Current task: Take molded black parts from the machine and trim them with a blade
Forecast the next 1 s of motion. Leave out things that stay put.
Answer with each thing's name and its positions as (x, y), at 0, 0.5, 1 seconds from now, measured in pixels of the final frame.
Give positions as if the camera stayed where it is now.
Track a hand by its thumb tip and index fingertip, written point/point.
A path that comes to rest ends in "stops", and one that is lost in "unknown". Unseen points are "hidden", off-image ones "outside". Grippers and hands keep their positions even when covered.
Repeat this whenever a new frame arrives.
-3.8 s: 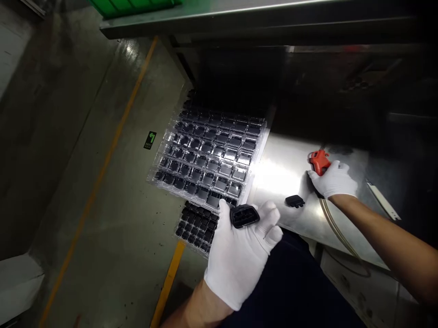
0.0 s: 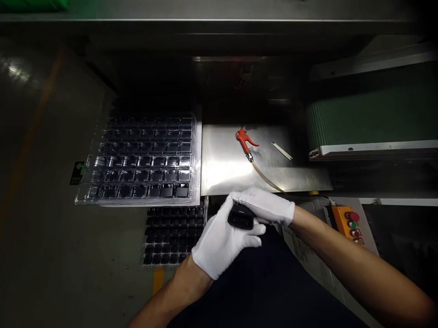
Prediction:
black molded part: (241, 218) (243, 204) (312, 187)
left hand: (240, 194)/(260, 203) (242, 187)/(247, 190) (331, 185)/(312, 184)
right hand: (232, 195)/(244, 215) (244, 179)/(249, 192) (321, 170)/(309, 181)

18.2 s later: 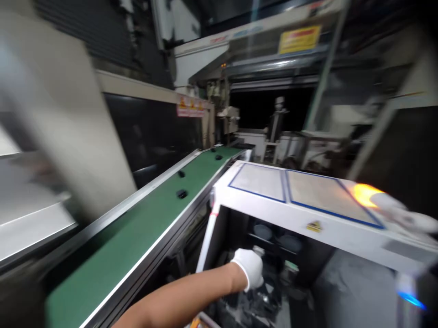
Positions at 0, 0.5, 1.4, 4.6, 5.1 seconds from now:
left hand: (261, 281)/(255, 274) outside unknown

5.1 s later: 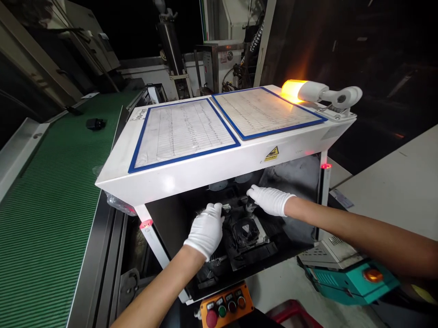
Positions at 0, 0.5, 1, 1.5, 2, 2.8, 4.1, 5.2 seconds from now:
left hand: (220, 217)/(220, 211) (229, 210)/(227, 204) (236, 210)/(227, 205) (229, 201)/(227, 202) (234, 204)/(227, 200) (234, 203)/(230, 202) unknown
right hand: (259, 200)/(251, 196) (261, 202)/(251, 197) (259, 200)/(247, 195) (247, 196)/(252, 196) (252, 208)/(249, 187) (247, 197)/(254, 194) outside outside

